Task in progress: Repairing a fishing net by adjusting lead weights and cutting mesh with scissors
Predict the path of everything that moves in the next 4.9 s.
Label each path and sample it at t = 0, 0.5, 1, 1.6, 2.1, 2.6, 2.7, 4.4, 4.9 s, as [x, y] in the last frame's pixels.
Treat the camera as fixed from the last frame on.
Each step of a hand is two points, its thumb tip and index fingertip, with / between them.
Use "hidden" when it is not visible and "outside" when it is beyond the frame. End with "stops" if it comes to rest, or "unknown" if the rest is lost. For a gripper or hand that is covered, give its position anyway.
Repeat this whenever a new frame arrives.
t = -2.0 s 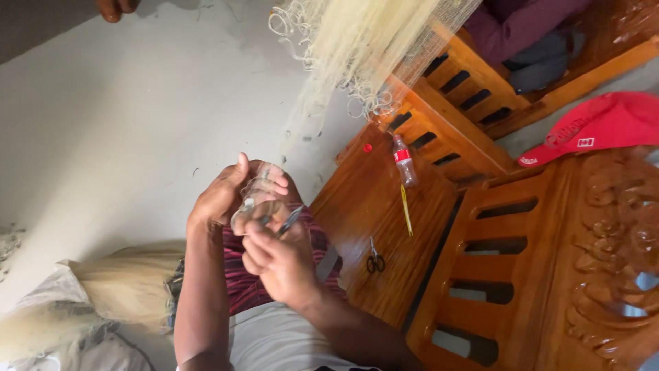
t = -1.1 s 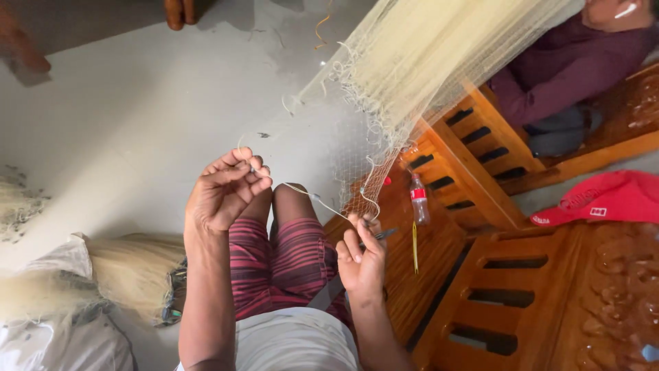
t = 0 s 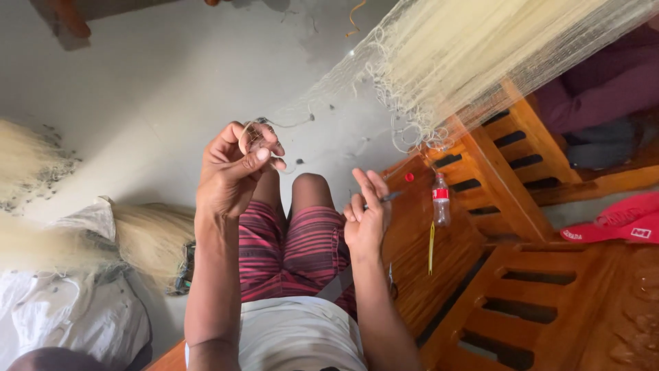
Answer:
pale nylon fishing net with lead weights: [432, 72] [455, 82] [444, 90] [422, 97] [432, 108] [414, 116] [411, 118] [406, 103] [417, 105]
small slim gray metal tool: [389, 197] [356, 163] [375, 189] [367, 194] [357, 201] [354, 214] [357, 214] hidden hidden
left hand: [268, 151]/[248, 152] [303, 167]/[284, 167] [306, 173]/[285, 172] [290, 176]/[273, 176] [296, 196]/[286, 181] [296, 198]/[284, 183] [296, 198]/[283, 184] [267, 160]/[246, 163] [268, 160]/[246, 162]
right hand: [366, 184]/[371, 174] [316, 157]/[318, 151] [344, 171]/[341, 168] [331, 185]/[330, 179] [320, 191]/[320, 187] [321, 200]/[322, 200] [324, 200]/[325, 199] unknown

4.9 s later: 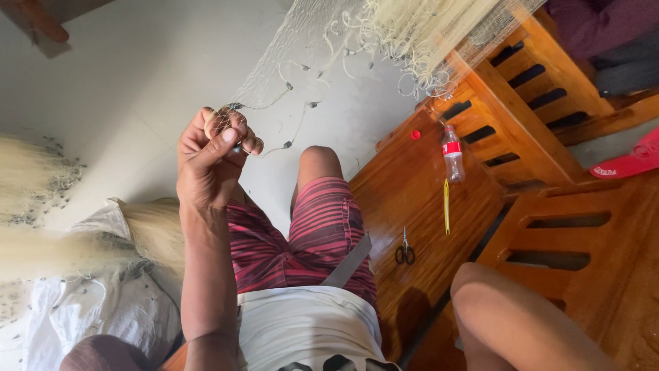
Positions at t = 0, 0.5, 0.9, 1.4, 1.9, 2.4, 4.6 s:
pale nylon fishing net with lead weights: [396, 41] [394, 36] [404, 6] [388, 34] [378, 38] [389, 14] outside
left hand: [236, 134]/[213, 139] [215, 137]/[193, 146] [198, 151]/[185, 161] [195, 126]/[195, 140] [200, 139]/[192, 150] [199, 140]/[190, 151] [158, 185]/[149, 187]

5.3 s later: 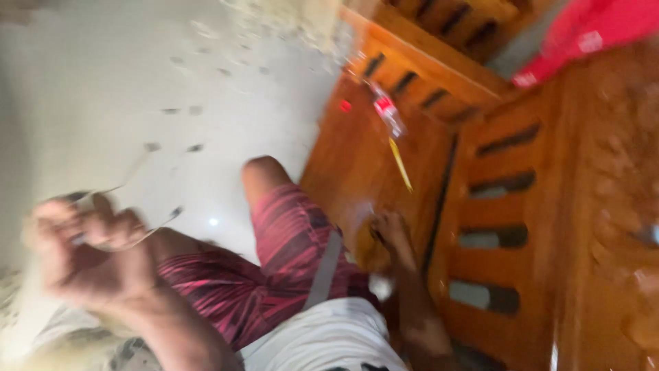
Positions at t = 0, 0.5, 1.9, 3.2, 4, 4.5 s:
pale nylon fishing net with lead weights: [283, 31] outside [219, 22] [216, 52] [227, 63] [212, 75]
black-handled scissors: [378, 227] [385, 208] [320, 185] hidden hidden [349, 211]
left hand: [50, 234]/[67, 224] [75, 226]/[64, 247] [120, 215]/[97, 242] [166, 228]/[151, 226] [182, 232]/[155, 226] [162, 238]/[134, 235]
right hand: [377, 217]/[377, 215] [380, 214]/[385, 212] [315, 200]/[322, 178] [194, 190]/[194, 182] [237, 185]/[230, 174] [358, 230]/[362, 228]

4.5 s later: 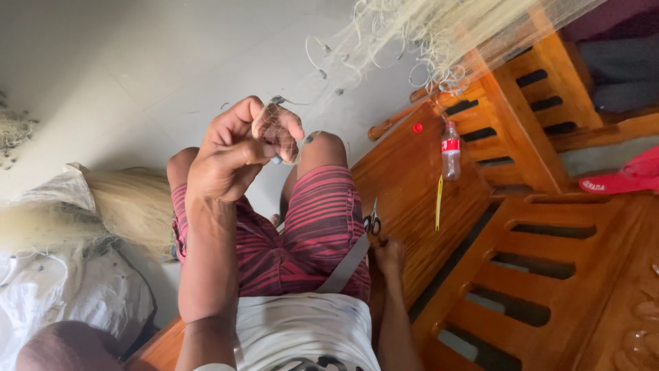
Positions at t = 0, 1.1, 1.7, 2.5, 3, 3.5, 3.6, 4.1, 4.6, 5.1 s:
pale nylon fishing net with lead weights: [422, 36] [439, 45] [435, 52] [415, 56] [405, 57] [396, 60] [397, 60] [402, 65] stops
black-handled scissors: [373, 221] [377, 219] [369, 211] [381, 205] [311, 213] [307, 201] [308, 198] [310, 192] stops
left hand: [277, 155]/[257, 139] [284, 156]/[265, 143] [282, 155]/[265, 141] [290, 155]/[271, 145] [286, 161]/[268, 145] [291, 169]/[271, 155] [295, 169]/[272, 156] [306, 180]/[283, 166] [302, 179]/[281, 163] [298, 176]/[276, 165]
right hand: [374, 241]/[377, 241] [369, 220]/[373, 222] [369, 220]/[368, 215] [379, 211]/[387, 200] [317, 250]/[296, 205] [311, 235]/[290, 193] [314, 228]/[289, 188] [319, 221]/[292, 183] [316, 219]/[293, 183] [315, 223]/[296, 187]

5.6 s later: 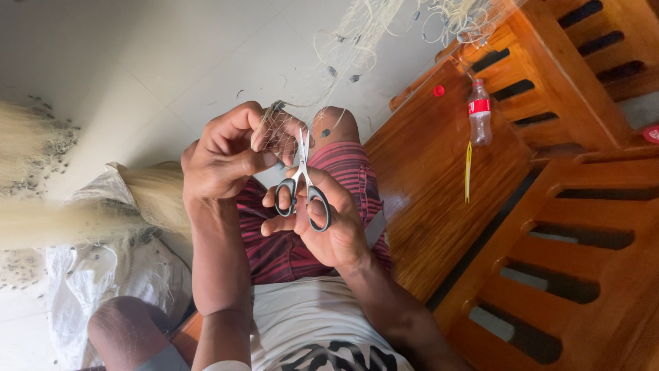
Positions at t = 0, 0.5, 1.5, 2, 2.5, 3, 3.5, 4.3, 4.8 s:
pale nylon fishing net with lead weights: [371, 26] [369, 27] [369, 26] [372, 17] [379, 10] [388, 13] [387, 15] [386, 8] outside
black-handled scissors: [303, 177] [301, 175] [300, 174] [305, 185] [310, 179] [311, 170] [314, 164] [327, 169] [345, 166]
left hand: [284, 162]/[261, 151] [283, 160]/[260, 149] [278, 159]/[256, 151] [278, 148]/[253, 144] [274, 153]/[250, 144] [283, 155]/[258, 146] [289, 155]/[267, 149] [282, 150]/[254, 149] [262, 122]/[207, 140]
right hand: [311, 208]/[288, 171] [308, 206]/[285, 169] [303, 204]/[286, 169] [307, 208]/[297, 170] [311, 205]/[300, 168] [316, 195]/[299, 161] [320, 191]/[299, 160] [329, 193]/[313, 161] [329, 196]/[336, 144]

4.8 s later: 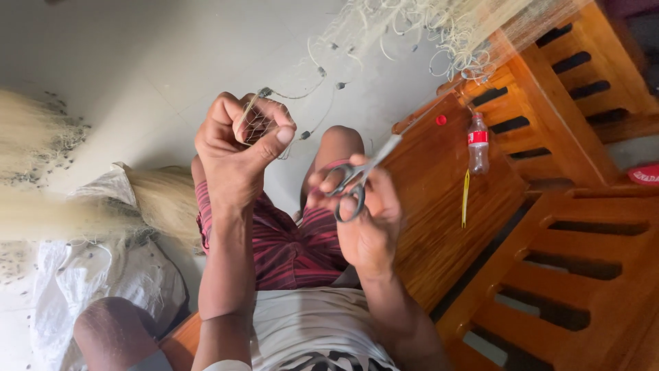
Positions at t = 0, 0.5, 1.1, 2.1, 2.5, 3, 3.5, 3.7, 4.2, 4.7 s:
pale nylon fishing net with lead weights: [412, 26] [430, 40] [424, 38] [425, 44] [426, 41] [427, 36] [431, 21] [442, 16] [438, 5] [436, 6]
black-handled scissors: [362, 175] [383, 115] [381, 114] [375, 135] [384, 136] [372, 130] [358, 137] [367, 122] [369, 129] [362, 129]
left hand: [292, 129]/[241, 141] [325, 153]/[273, 159] [324, 152]/[275, 154] [316, 156]/[261, 142] [307, 143]/[248, 136] [317, 148]/[254, 145] [298, 144]/[239, 135] [307, 144]/[247, 132] [294, 138]/[234, 134] [305, 138]/[245, 135]
right hand: [346, 201]/[355, 155] [343, 131]/[385, 101] [337, 126]/[379, 98] [337, 153]/[368, 121] [346, 157]/[374, 125] [336, 150]/[368, 117] [323, 159]/[347, 123] [343, 145]/[355, 113] [338, 148]/[369, 116] [330, 145]/[364, 113]

